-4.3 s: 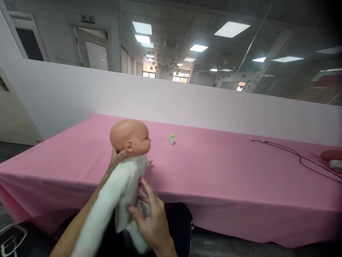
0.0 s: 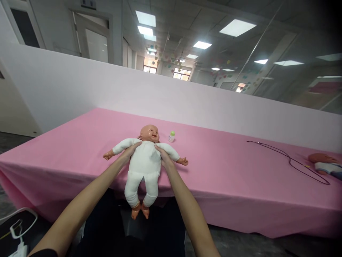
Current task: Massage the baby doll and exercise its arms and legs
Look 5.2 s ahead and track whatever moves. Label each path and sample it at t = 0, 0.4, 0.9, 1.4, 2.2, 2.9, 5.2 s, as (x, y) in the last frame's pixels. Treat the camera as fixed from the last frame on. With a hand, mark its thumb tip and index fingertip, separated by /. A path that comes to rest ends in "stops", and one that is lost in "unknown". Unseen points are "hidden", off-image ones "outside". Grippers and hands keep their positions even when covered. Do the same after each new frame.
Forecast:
baby doll in white outfit: (145, 163) (147, 158) (148, 153) (148, 153) (149, 155) (151, 150) (151, 150)

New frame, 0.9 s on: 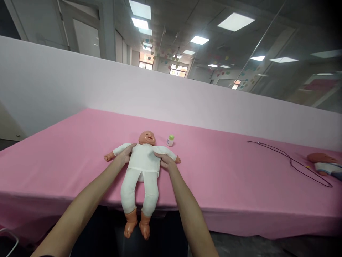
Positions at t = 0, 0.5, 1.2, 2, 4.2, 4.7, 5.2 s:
right hand: (152, 153)/(152, 152) (154, 155)/(160, 163) (161, 153)/(159, 154) (164, 148)/(161, 149) (158, 131)/(158, 131) (153, 130)/(151, 133) (155, 131)/(152, 134)

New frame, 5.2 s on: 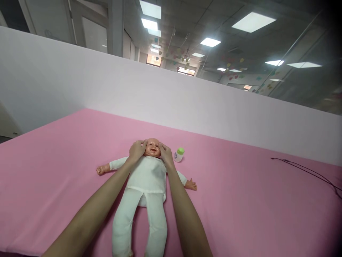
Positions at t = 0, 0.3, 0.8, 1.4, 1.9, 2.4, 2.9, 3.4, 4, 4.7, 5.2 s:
left hand: (148, 140)/(149, 144) (152, 141)/(148, 142) (149, 140)/(149, 140) (149, 140)/(149, 146) (151, 153)/(154, 143) (154, 154)/(154, 142) (153, 153)/(153, 139) (142, 148)/(143, 147) (110, 172)/(103, 171) (133, 159)/(134, 154) (127, 155)/(127, 154)
right hand: (160, 142)/(156, 145) (157, 143)/(155, 145) (160, 143)/(156, 146) (161, 143)/(157, 144) (156, 155)/(157, 141) (152, 155)/(156, 140) (152, 155)/(156, 140) (157, 156)/(161, 151) (190, 178)/(193, 179) (174, 168)/(175, 164) (169, 170)/(170, 165)

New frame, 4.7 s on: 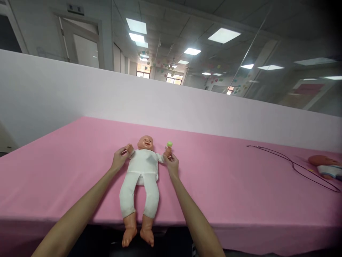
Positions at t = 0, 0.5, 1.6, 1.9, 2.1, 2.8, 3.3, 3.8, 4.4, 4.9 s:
left hand: (132, 151)/(132, 148) (127, 149)/(126, 149) (121, 150)/(119, 151) (133, 157)/(136, 154) (134, 159)/(139, 158) (132, 157)/(135, 154) (122, 149)/(120, 152) (134, 159)/(139, 158) (126, 151)/(124, 148) (133, 157)/(135, 152)
right hand: (164, 155)/(166, 153) (161, 157)/(161, 154) (171, 155)/(171, 155) (157, 164)/(155, 158) (156, 166)/(153, 159) (157, 164)/(157, 157) (168, 157)/(169, 156) (157, 166)/(155, 163) (165, 158)/(168, 155) (158, 161)/(158, 157)

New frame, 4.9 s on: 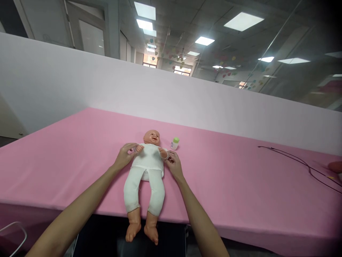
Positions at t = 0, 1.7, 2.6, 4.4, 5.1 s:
left hand: (138, 151)/(140, 146) (120, 144)/(111, 141) (168, 133)/(174, 136) (131, 154)/(147, 143) (144, 143)/(145, 140)
right hand: (164, 157)/(164, 153) (183, 157)/(186, 157) (177, 144)/(174, 137) (113, 174)/(126, 144) (160, 146)/(158, 146)

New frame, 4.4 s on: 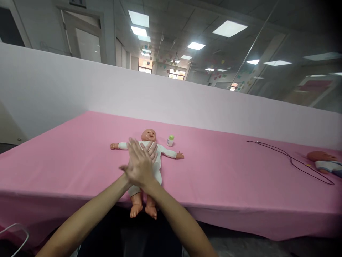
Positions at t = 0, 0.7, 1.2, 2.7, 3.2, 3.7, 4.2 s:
left hand: (133, 146)/(145, 138) (142, 140)/(143, 137) (137, 145)/(132, 140) (124, 142)/(118, 137) (134, 139)/(131, 140) (136, 135)/(134, 137) (137, 139)/(134, 141)
right hand: (119, 161)/(128, 138) (157, 142)/(155, 143) (163, 148)/(168, 146) (172, 145)/(181, 144) (164, 147)/(166, 146) (165, 141)/(165, 143) unknown

